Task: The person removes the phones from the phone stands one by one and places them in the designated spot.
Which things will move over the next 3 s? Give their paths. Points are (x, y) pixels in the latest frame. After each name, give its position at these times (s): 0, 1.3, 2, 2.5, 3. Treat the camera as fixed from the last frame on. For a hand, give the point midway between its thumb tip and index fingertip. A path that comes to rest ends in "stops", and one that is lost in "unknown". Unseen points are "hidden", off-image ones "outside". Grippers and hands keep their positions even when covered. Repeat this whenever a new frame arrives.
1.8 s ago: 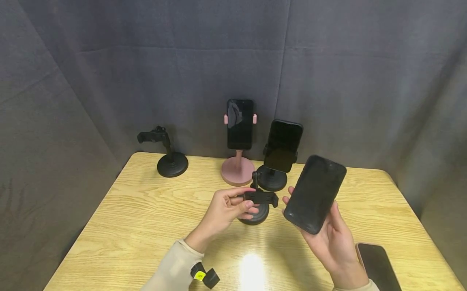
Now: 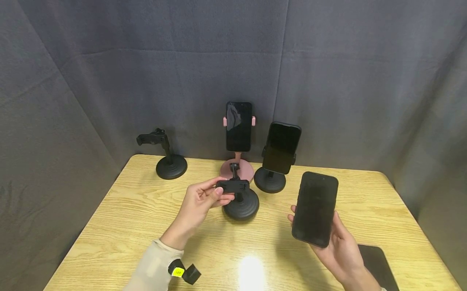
black smartphone: (315, 209) (325, 222) (335, 231) hidden hidden
black phone stand with ridged round base: (239, 196) (218, 186) (210, 178) (205, 175) hidden
left hand: (227, 180) (205, 172) (198, 165) (194, 161) unknown
right hand: (317, 198) (327, 209) (336, 218) unknown

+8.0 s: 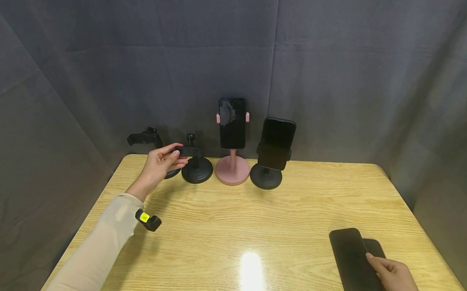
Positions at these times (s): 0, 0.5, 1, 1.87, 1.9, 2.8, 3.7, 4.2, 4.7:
black smartphone: (353, 262) (348, 263) (345, 264) (344, 265) (344, 265) (340, 265) (344, 260) stops
left hand: (185, 148) (185, 148) (185, 147) (185, 147) (185, 147) (182, 147) (183, 161) (193, 169) (206, 179)
right hand: (356, 251) (356, 256) (354, 263) (351, 261) (351, 261) (351, 256) (335, 246) (321, 235) (301, 226)

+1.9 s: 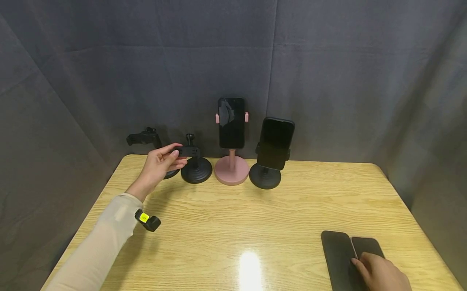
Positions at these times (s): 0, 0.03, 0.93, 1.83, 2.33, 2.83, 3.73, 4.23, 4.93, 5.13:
left hand: (185, 147) (185, 147) (181, 147) (183, 162) (192, 169) (205, 179) (219, 175) (221, 173) (221, 164) (221, 162)
right hand: (350, 260) (350, 259) (349, 255) (334, 245) (319, 234) (300, 225) (269, 207) (262, 199) (255, 184) (253, 180)

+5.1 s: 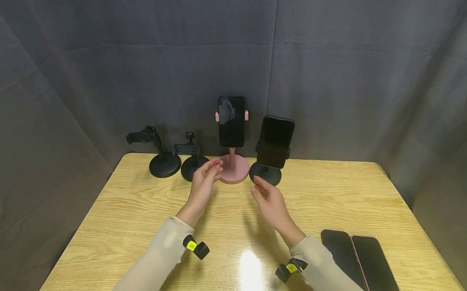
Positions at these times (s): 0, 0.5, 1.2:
left hand: (221, 161) (220, 155) (218, 143)
right hand: (253, 179) (248, 170) (243, 153)

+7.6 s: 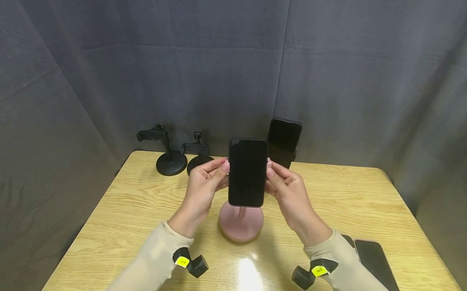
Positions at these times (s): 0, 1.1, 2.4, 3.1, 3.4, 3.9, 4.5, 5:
pink phone stand: (242, 214) (243, 223) (242, 224) (242, 223) (239, 226) (236, 228) (237, 234) (236, 234)
black smartphone: (247, 172) (249, 184) stops
left hand: (231, 162) (233, 173) stops
right hand: (264, 164) (265, 175) (263, 185) (257, 193) (253, 193) (245, 194) (244, 191) (245, 189)

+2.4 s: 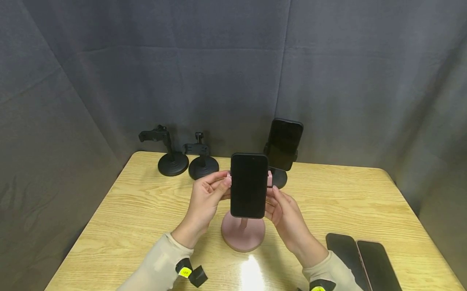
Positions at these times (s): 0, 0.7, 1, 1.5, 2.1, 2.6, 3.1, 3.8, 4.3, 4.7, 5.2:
pink phone stand: (244, 224) (243, 223) (241, 227) (238, 228) (238, 234) (237, 234) (237, 234) stops
right hand: (265, 185) (258, 194) (254, 193) (247, 194) (246, 191) (246, 189) (246, 189) (253, 184) (253, 183) (253, 185) (251, 186)

